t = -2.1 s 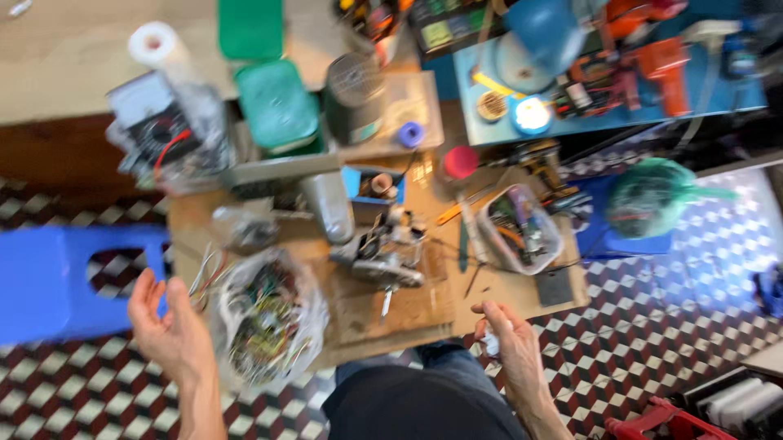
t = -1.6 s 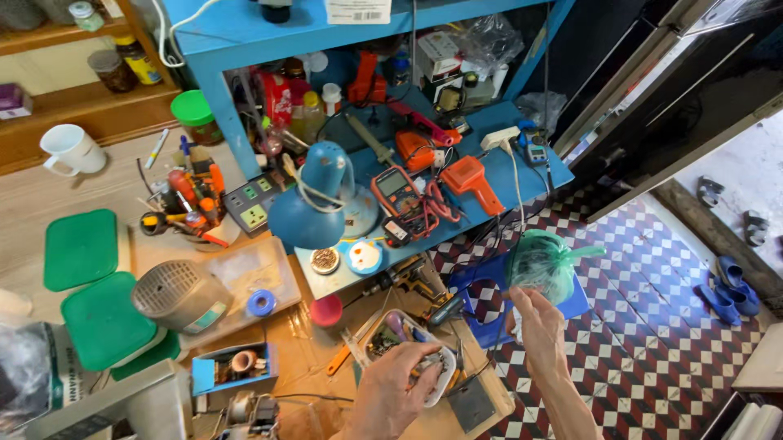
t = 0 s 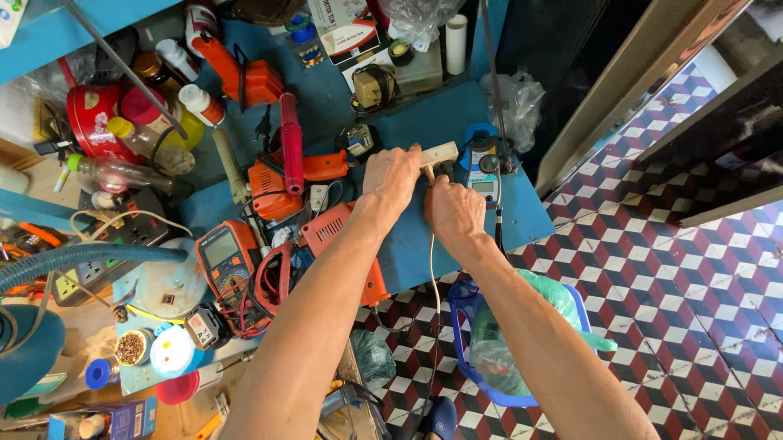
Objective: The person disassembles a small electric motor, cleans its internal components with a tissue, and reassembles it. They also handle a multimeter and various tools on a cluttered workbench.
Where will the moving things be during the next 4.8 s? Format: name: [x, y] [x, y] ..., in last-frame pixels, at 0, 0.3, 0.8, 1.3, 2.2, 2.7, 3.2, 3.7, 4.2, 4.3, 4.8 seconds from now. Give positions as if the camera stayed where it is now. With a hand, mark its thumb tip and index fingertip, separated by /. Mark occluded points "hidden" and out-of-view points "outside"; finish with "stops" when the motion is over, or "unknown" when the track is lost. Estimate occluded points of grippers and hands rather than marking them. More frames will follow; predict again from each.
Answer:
black power cord with white plug: [436, 293] [460, 297] [562, 405] outside outside outside outside stops
left hand: [413, 164]/[415, 150] [411, 164]/[415, 144] [508, 439]/[557, 402] outside outside outside outside outside outside outside outside
right hand: [433, 188]/[443, 190] [441, 216]/[452, 224] [518, 386]/[520, 397] outside outside outside outside outside outside outside outside

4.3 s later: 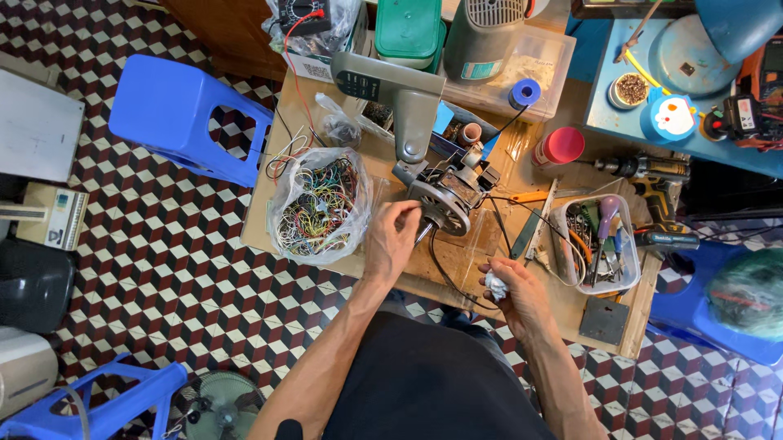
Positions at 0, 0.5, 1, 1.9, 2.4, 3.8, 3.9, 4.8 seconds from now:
grey fan motor with stand: [440, 186] [438, 188] [438, 188] [438, 188] [438, 188] [445, 198] [444, 201] [435, 190]
crumpled white tissue: [495, 285] [486, 275] [499, 249] [520, 204] [528, 179] stops
left hand: [417, 213]/[415, 206] [396, 225]/[396, 216] [530, 304]/[539, 283] [519, 170]/[502, 178] [463, 268]/[465, 266] [450, 177]/[440, 175] [445, 179]/[435, 180] [421, 166]/[423, 178]
right hand: [498, 265]/[492, 261] [492, 261]/[485, 261] [552, 309]/[524, 278] [597, 248]/[575, 245] [519, 217]/[505, 215] [487, 171]/[493, 163] [465, 203]/[480, 192] [464, 248]/[472, 238]

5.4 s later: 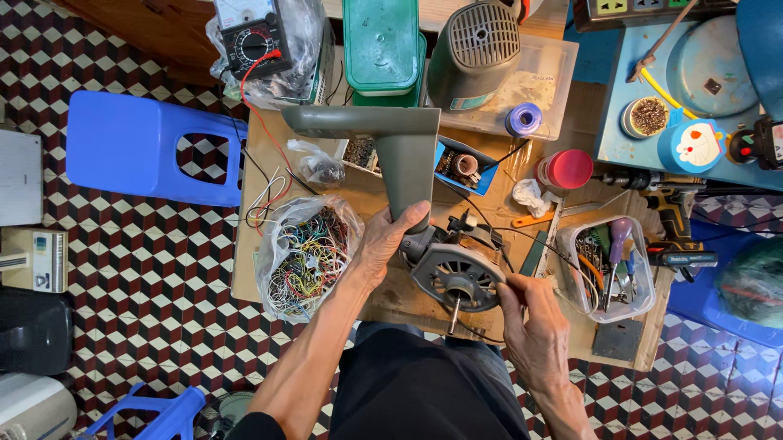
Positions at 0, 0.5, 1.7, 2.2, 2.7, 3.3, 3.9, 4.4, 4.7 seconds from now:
grey fan motor with stand: [438, 244] [433, 238] [382, 244] [362, 230] [390, 244] [389, 242] [380, 231] stops
black power cord with white plug: [520, 236] [520, 236] [551, 286] [540, 311] stops
orange-handled long-nose pliers: hidden hidden hidden hidden hidden [626, 303] [614, 298] [650, 300] [674, 336]
left hand: [420, 209]/[424, 215] [397, 190]/[403, 195] [347, 227]/[360, 230] [320, 244]/[330, 245] [403, 253]/[396, 234] [399, 253]/[386, 242] [388, 240]/[382, 225] stops
right hand: [501, 289]/[508, 279] [513, 250]/[509, 243] [555, 261]/[544, 258] [640, 275]/[624, 277] [624, 266]/[627, 263] [648, 304]/[644, 302] [617, 274]/[625, 281] [666, 283]/[685, 292] [708, 308]/[695, 299]

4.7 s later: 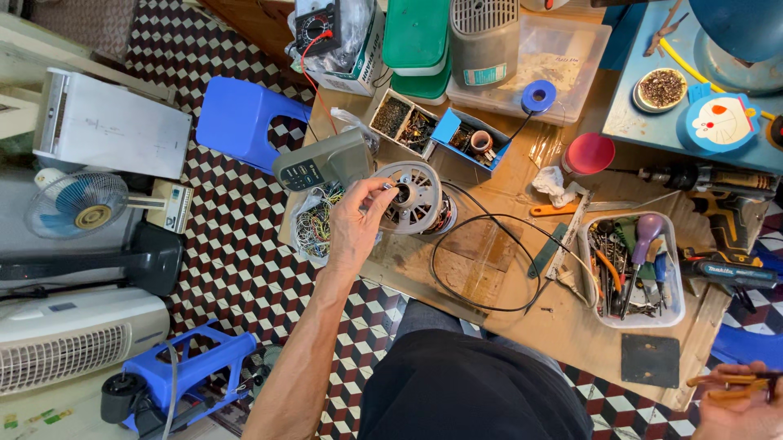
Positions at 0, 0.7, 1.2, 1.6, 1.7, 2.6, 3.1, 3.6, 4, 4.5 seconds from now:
grey fan motor with stand: [391, 189] [397, 198] [410, 203] [406, 200] [406, 201] [408, 204] stops
orange-handled long-nose pliers: [740, 384] [457, 238] [439, 233] [443, 235] [434, 225] [511, 248] [524, 251] [441, 250] [453, 247] [447, 257]
left hand: [392, 192]/[388, 183] [408, 205]/[412, 192] [423, 219]/[423, 206] [420, 219]/[422, 206] [418, 218]/[421, 206] [420, 221]/[423, 212] stops
right hand: outside/[782, 345] [445, 257]/[462, 227] [429, 247]/[450, 222] [432, 246]/[453, 222] [431, 246]/[450, 224] [479, 265]/[514, 242] [486, 267]/[529, 247] [438, 268]/[466, 237] stops

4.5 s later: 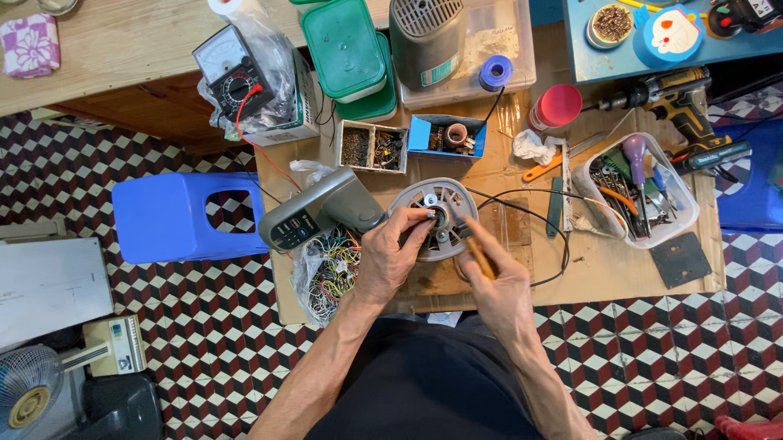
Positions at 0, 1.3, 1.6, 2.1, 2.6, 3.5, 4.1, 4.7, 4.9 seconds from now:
grey fan motor with stand: [409, 215] [399, 220] [391, 220] [383, 221] [382, 215] [386, 211] [397, 211] stops
orange-handled long-nose pliers: [471, 244] [636, 220] [585, 201] stops
clear plastic tub of tools: [636, 189] [636, 189] [636, 189] [636, 189] [622, 186] [591, 192] [599, 192] stops
small dark metal pin: [579, 259] [579, 259] [579, 259] [579, 259] [579, 259] hidden hidden [589, 265] [592, 269]
left hand: [430, 226]/[427, 215] [412, 228]/[406, 218] [395, 223]/[386, 215] [379, 223]/[371, 219] [382, 214]/[375, 210] [389, 205]/[384, 202] [406, 206]/[401, 207] [410, 209]/[405, 207] [414, 207]/[408, 205]
right hand: [463, 257]/[471, 217] [615, 234]/[622, 224] [691, 196]/[686, 190] [657, 186]/[664, 177] [642, 192]/[646, 179] [610, 215]/[601, 205] [583, 259]/[584, 246] [584, 264]/[588, 263] [588, 268]/[585, 269]

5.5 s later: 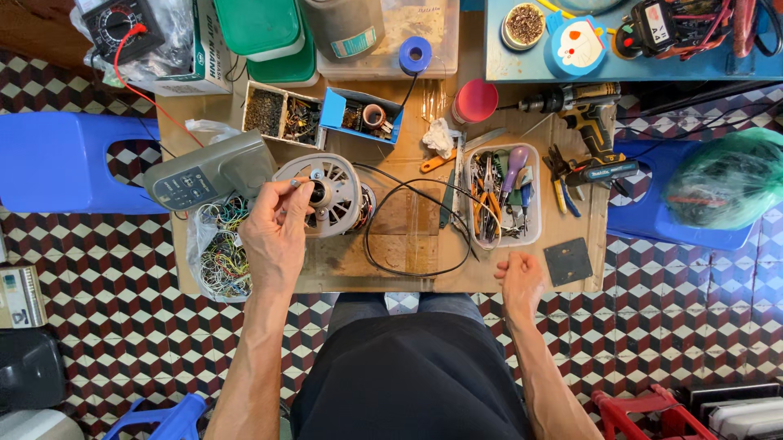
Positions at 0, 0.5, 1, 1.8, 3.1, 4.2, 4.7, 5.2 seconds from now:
left hand: [306, 189]/[303, 184] [307, 192]/[305, 188] [314, 190]/[310, 185] [321, 198]/[315, 186] [500, 74]/[505, 83] [502, 56]/[505, 64] [509, 56]/[510, 58] [501, 56]/[499, 63]
right hand: [509, 247]/[504, 249] [454, 253]/[460, 257] [472, 251]/[474, 250] [432, 140]/[438, 143] [523, 80]/[514, 80] [530, 55]/[516, 61] [522, 65]/[515, 75] [521, 60]/[509, 65]

